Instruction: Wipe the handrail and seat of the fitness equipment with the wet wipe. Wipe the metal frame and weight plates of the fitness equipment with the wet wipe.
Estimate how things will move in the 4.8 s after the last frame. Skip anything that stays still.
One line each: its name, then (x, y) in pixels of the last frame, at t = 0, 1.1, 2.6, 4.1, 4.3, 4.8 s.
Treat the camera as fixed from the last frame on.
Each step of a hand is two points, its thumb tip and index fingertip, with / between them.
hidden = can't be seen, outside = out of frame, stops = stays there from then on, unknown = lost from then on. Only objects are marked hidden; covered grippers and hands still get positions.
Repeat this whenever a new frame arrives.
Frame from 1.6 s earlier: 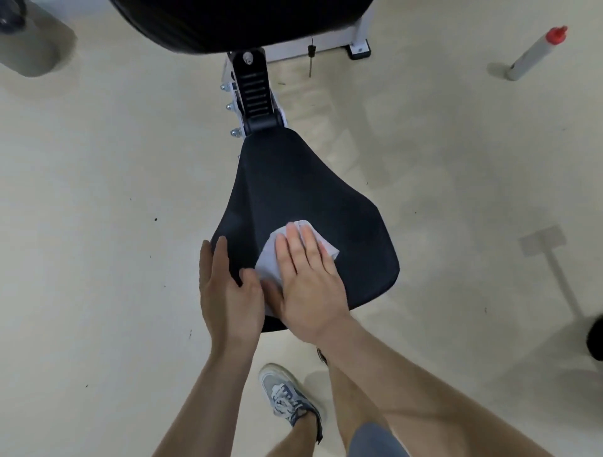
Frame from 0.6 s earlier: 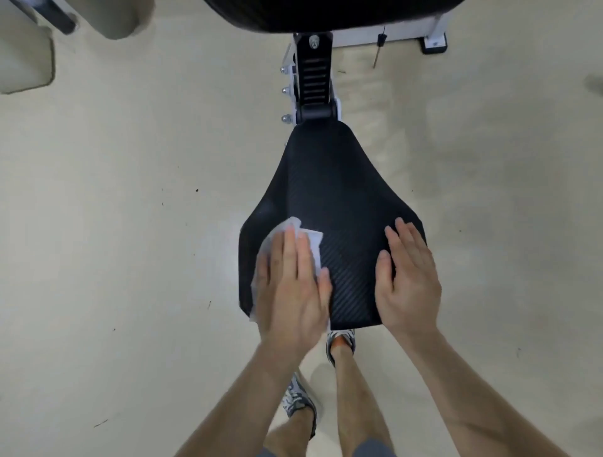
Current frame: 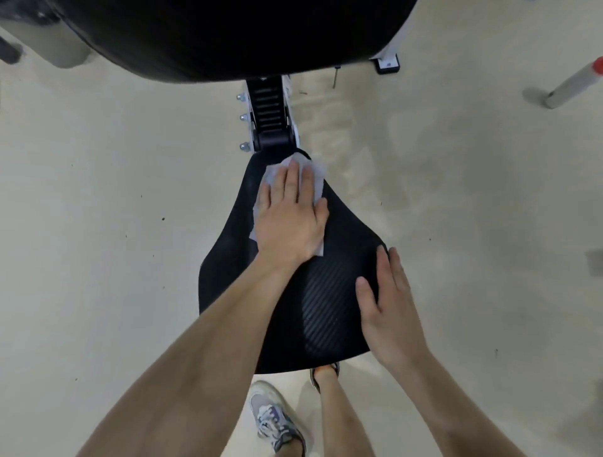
white wet wipe: (290, 200) (305, 231) (241, 257) hidden hidden hidden
left hand: (320, 200)/(307, 169) (330, 235)/(327, 202) (239, 235)/(221, 229) unknown
right hand: (360, 275)/(377, 242) (366, 263)/(378, 236) (304, 338)/(289, 311) unknown

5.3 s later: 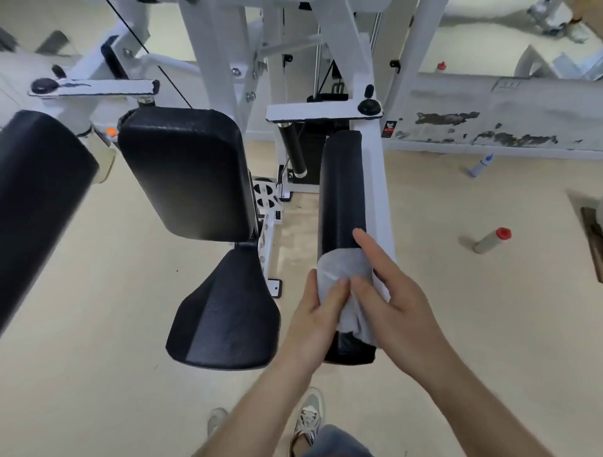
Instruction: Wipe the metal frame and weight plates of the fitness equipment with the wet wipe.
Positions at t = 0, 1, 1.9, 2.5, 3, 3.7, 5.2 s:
white wet wipe: (346, 287) (351, 273) (320, 157) (324, 291) (354, 270) (415, 278) (369, 289)
left hand: (351, 271)/(354, 264) (382, 270)/(354, 242) (322, 147)/(348, 153) (329, 265)/(334, 266) (383, 278)/(335, 236) (419, 298)/(407, 258) (371, 196)/(361, 154)
right hand: (350, 271)/(352, 228) (356, 178)/(356, 152) (322, 160)/(337, 126) (306, 219)/(292, 209) (406, 316)/(400, 274) (444, 257)/(442, 259) (355, 246)/(388, 205)

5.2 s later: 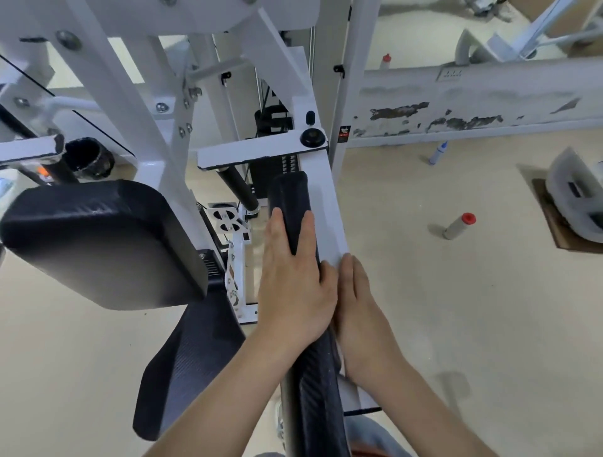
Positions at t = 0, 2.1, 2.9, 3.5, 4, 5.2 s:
white wet wipe: (339, 353) (312, 224) (341, 375) (327, 243) (320, 174) (285, 168)
left hand: (324, 252)/(306, 204) (319, 247)/(302, 203) (332, 382)/(313, 325) (340, 375)/(342, 326) (333, 215)/(325, 182) (265, 179)/(259, 149)
right hand: (318, 303)/(346, 251) (314, 214)/(307, 181) (348, 384)/(328, 329) (329, 355)/(341, 299) (323, 170)/(316, 189) (251, 171)/(221, 150)

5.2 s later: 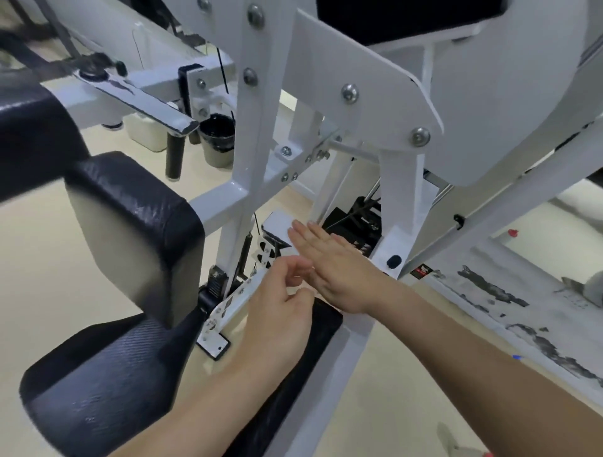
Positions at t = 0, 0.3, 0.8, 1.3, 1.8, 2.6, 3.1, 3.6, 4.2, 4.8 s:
white wet wipe: (330, 293) (321, 285) (332, 278) (275, 216) (291, 185) (302, 262) (298, 250) (294, 238) (338, 274) (431, 267)
left hand: (300, 293)/(318, 265) (304, 296)/(324, 269) (279, 290)/(292, 265) (284, 211)/(275, 197) (279, 155)/(287, 161) (280, 251)/(274, 265) (256, 251)/(262, 240) (276, 237)/(282, 219) (334, 240)/(338, 240) (439, 263)/(433, 252)
right hand: (300, 267)/(292, 227) (326, 284)/(301, 247) (338, 293)/(309, 252) (285, 221)/(268, 198) (307, 170)/(305, 181) (365, 236)/(339, 230) (274, 235)/(257, 192) (294, 252)/(283, 213) (323, 276)/(320, 231) (409, 252)/(412, 240)

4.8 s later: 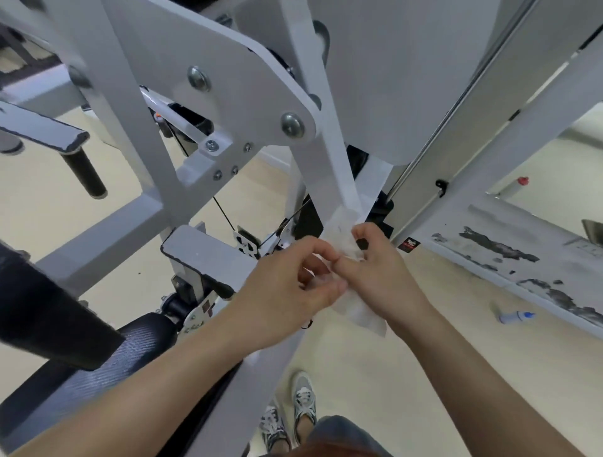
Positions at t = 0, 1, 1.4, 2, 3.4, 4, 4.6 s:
white wet wipe: (351, 278) (331, 277) (323, 253) (338, 248) (330, 259) (328, 242) (301, 178)
left hand: (350, 278)/(344, 264) (319, 282)/(315, 280) (308, 283)/(316, 271) (319, 259)/(320, 254) (279, 238)/(314, 249) (320, 245)/(322, 256) (285, 230)/(308, 195)
right hand: (333, 258)/(336, 243) (317, 281)/(329, 284) (328, 255)/(321, 252) (352, 244)/(344, 235) (353, 312)/(355, 270) (341, 225)/(356, 216) (295, 140)/(325, 103)

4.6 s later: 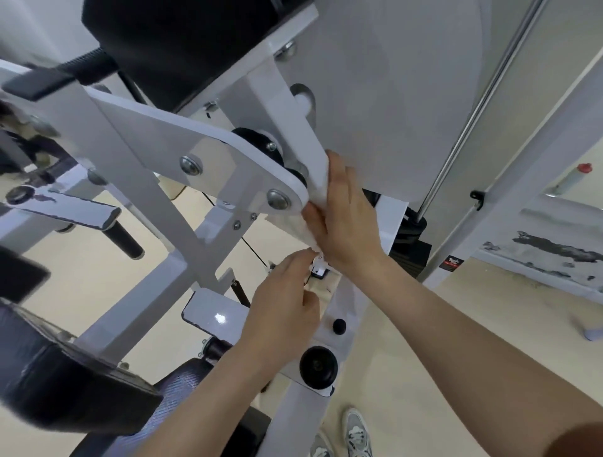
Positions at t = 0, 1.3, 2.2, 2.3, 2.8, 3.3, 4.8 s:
white wet wipe: (306, 231) (367, 214) (403, 217) (407, 217) (423, 219) (393, 217) (226, 179)
left hand: (296, 286)/(317, 246) (297, 167)/(297, 179) (406, 253)/(414, 207) (411, 241)/(410, 197) (411, 227)/(398, 184) (385, 279)/(368, 246) (157, 200)/(142, 165)
right hand: (295, 196)/(322, 153) (367, 254)/(369, 216) (389, 241)/(383, 217) (394, 225)/(388, 199) (421, 199)/(409, 175) (399, 225)/(381, 213) (271, 210)/(238, 199)

